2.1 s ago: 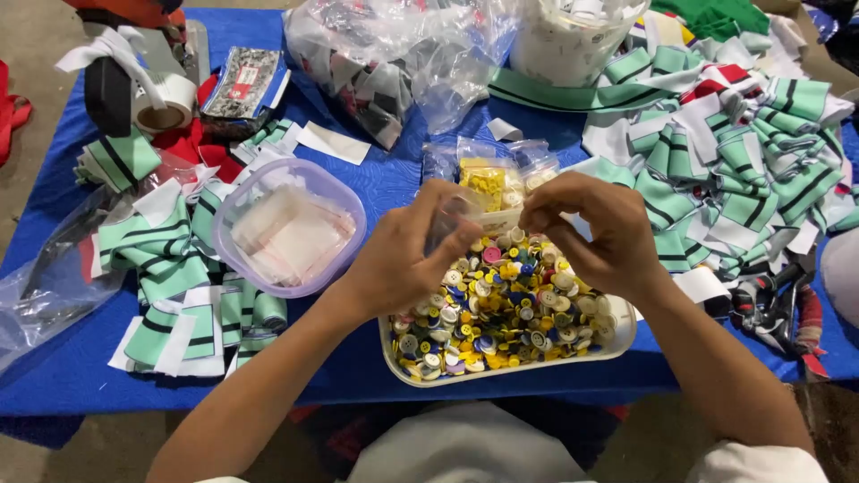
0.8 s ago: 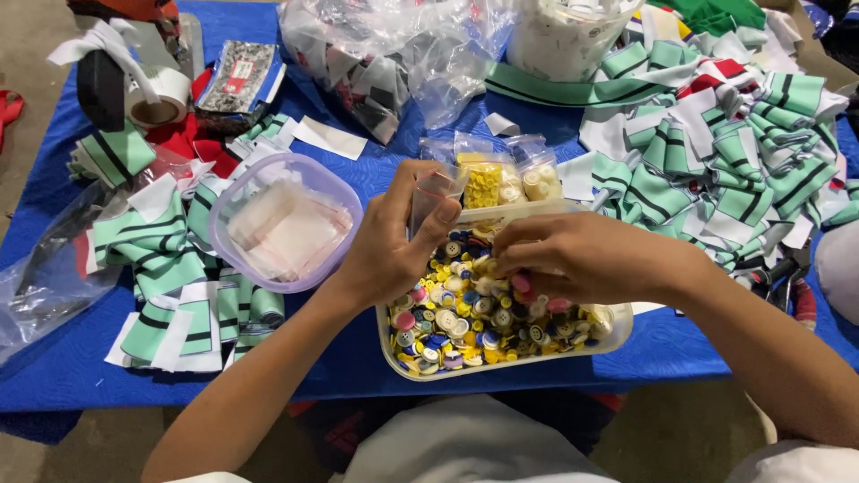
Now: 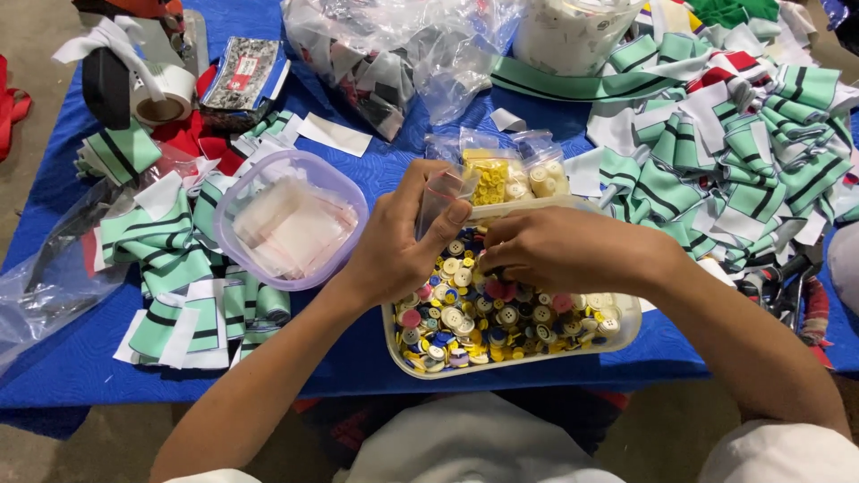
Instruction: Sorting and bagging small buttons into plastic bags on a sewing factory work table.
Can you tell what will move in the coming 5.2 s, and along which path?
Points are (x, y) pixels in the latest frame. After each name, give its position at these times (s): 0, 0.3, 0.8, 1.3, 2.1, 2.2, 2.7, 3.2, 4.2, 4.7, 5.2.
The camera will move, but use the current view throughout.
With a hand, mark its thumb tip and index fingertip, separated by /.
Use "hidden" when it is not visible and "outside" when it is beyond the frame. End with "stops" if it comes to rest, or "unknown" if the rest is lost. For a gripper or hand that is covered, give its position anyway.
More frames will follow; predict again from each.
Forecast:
small clear zip bag: (444, 199) (446, 200) (463, 221) (479, 235) (466, 228) (465, 228) (461, 222) (459, 220) (476, 239) (473, 232) (471, 231)
left hand: (465, 201)/(467, 186) (465, 201)/(469, 187) (494, 239)/(483, 207) (497, 259)/(491, 224) (493, 245)/(488, 211) (493, 243)/(487, 212) (489, 236)/(482, 209) (487, 234)/(480, 210) (498, 266)/(489, 225) (494, 247)/(492, 217) (493, 246)/(491, 217)
right hand: (507, 274)/(484, 270) (510, 256)/(481, 256) (543, 204)/(523, 204) (536, 211)/(521, 204) (507, 273)/(489, 281) (517, 276)/(497, 283) (489, 252)/(486, 251) (484, 249)/(494, 245) (515, 237)/(506, 228) (508, 243)/(512, 239) (514, 275)/(485, 265)

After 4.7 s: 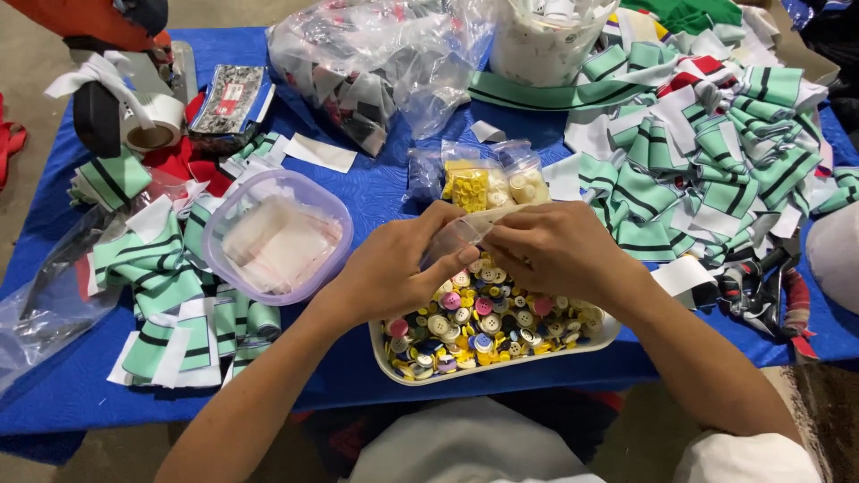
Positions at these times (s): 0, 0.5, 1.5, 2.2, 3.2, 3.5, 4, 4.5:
left hand: (474, 256)/(472, 226) (472, 254)/(471, 227) (475, 257)/(471, 227) (475, 252)/(472, 227) (478, 262)/(470, 227) (477, 262)/(469, 228) (479, 268)/(466, 234) (482, 271)/(472, 235)
right hand: (490, 251)/(494, 247) (498, 282)/(471, 273) (486, 262)/(476, 266) (495, 258)/(475, 258) (498, 251)/(467, 231) (500, 251)/(480, 240) (499, 240)/(487, 230) (506, 231)/(481, 231)

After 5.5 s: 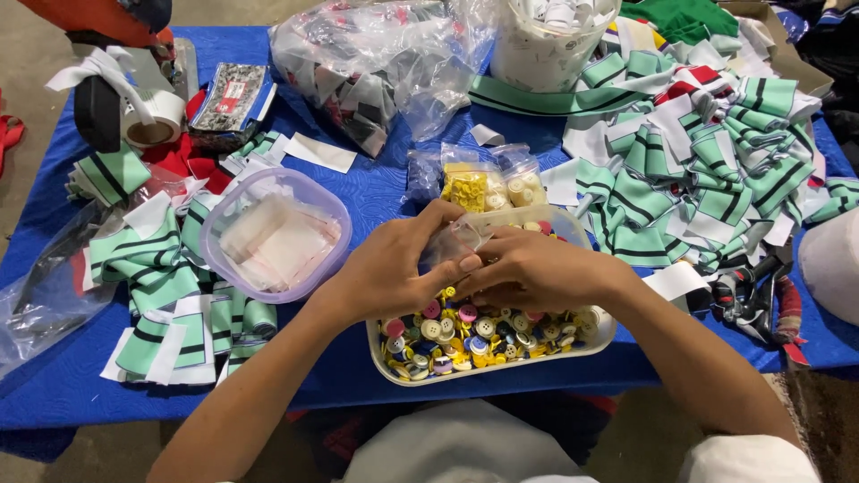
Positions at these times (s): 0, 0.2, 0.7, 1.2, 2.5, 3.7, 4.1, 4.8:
left hand: (472, 265)/(471, 226) (472, 264)/(470, 227) (475, 269)/(466, 229) (477, 282)/(475, 224) (469, 269)/(479, 204) (477, 266)/(464, 220) (480, 271)/(467, 227) (474, 251)/(464, 224)
right hand: (476, 296)/(452, 297) (486, 292)/(463, 297) (495, 248)/(484, 244) (483, 260)/(470, 257) (500, 250)/(469, 232) (494, 277)/(484, 277) (495, 244)/(482, 248) (500, 248)/(487, 259)

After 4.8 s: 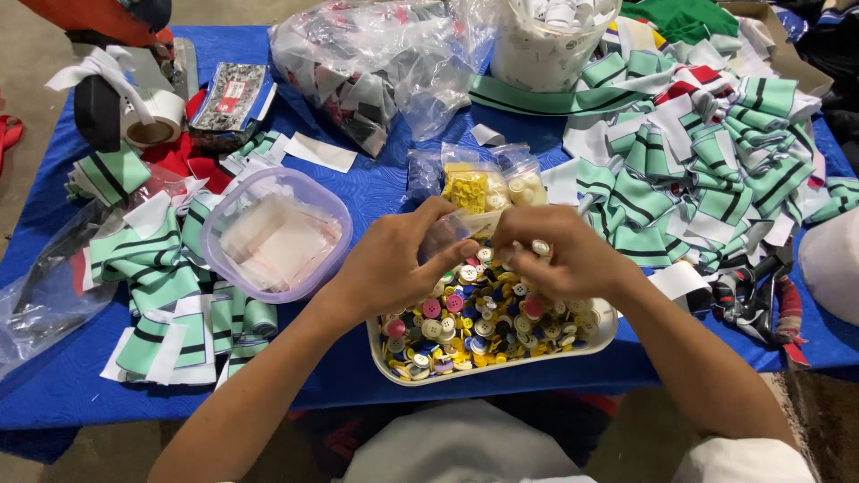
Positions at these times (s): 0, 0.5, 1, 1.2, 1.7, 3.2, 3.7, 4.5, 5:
small clear zip bag: (450, 235) (449, 238) (449, 239) (450, 242) (452, 242) (457, 243) (444, 215) (450, 232) (456, 255)
left hand: (476, 252)/(466, 225) (477, 252)/(464, 226) (477, 254)/(463, 227) (477, 256)/(464, 228) (479, 262)/(463, 231) (466, 271)/(470, 247) (451, 248)/(443, 215) (474, 256)/(464, 225) (480, 278)/(468, 244)
right hand: (502, 249)/(489, 260) (483, 292)/(463, 291) (493, 284)/(476, 279) (487, 279)/(472, 274) (499, 237)/(475, 224) (499, 248)/(484, 237) (486, 289)/(467, 288) (487, 265)/(473, 265) (495, 248)/(481, 236)

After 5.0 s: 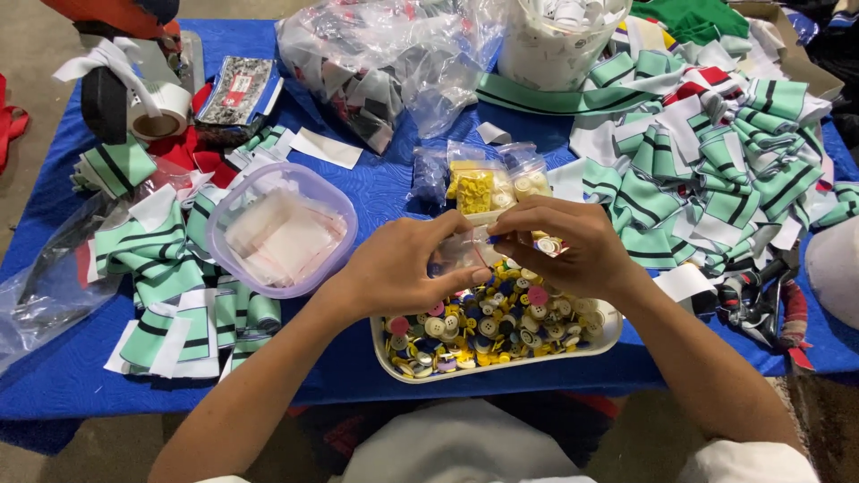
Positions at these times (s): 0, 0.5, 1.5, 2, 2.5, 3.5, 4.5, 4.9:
small clear zip bag: (462, 251) (453, 229) (456, 236) (455, 237) (461, 247) (452, 234) (459, 238) (459, 238)
left hand: (486, 275)/(474, 241) (480, 254)/(472, 213) (482, 255)/(479, 224) (482, 257)/(479, 224) (479, 268)/(476, 240) (476, 252)/(477, 225) (477, 257)/(478, 231) (477, 259)/(477, 233)
right hand: (501, 245)/(488, 232) (509, 264)/(488, 261) (503, 238)/(474, 241) (497, 252)/(476, 245) (503, 245)/(491, 229) (493, 296)/(468, 287) (503, 255)/(474, 236) (497, 269)/(465, 249)

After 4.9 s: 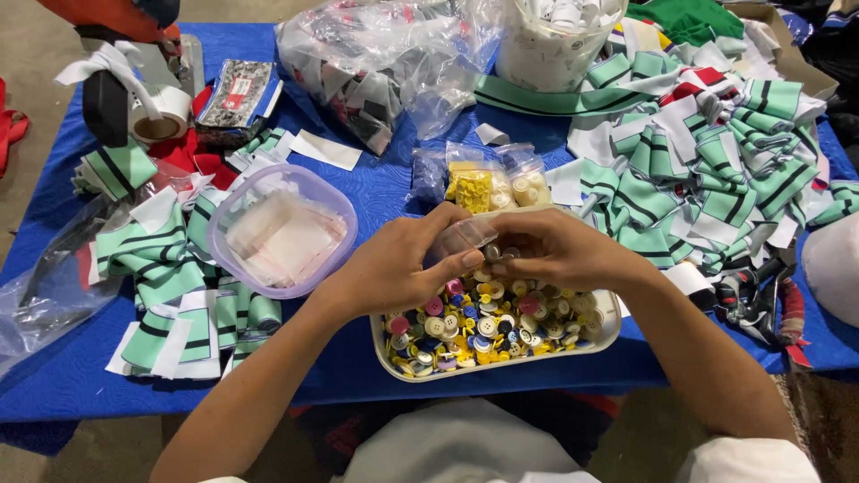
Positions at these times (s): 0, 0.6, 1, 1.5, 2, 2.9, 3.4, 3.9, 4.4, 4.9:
small clear zip bag: (460, 239) (463, 240) (463, 242) (461, 242) (462, 246) (461, 231) (478, 220) (461, 213) (454, 201) (444, 213)
left hand: (478, 259)/(478, 234) (479, 259)/(479, 233) (481, 261)/(479, 233) (482, 261)/(477, 233) (481, 269)/(475, 235) (477, 269)/(473, 208) (463, 253)/(478, 186) (464, 244)/(470, 199) (456, 236)/(459, 189) (471, 249)/(462, 200)
right hand: (497, 270)/(466, 249) (507, 247)/(476, 237) (499, 267)/(471, 259) (498, 262)/(486, 268) (505, 244)/(493, 230) (503, 252)/(491, 252) (499, 295)/(473, 267) (496, 265)/(473, 258) (491, 240)/(469, 237) (501, 276)/(467, 257)

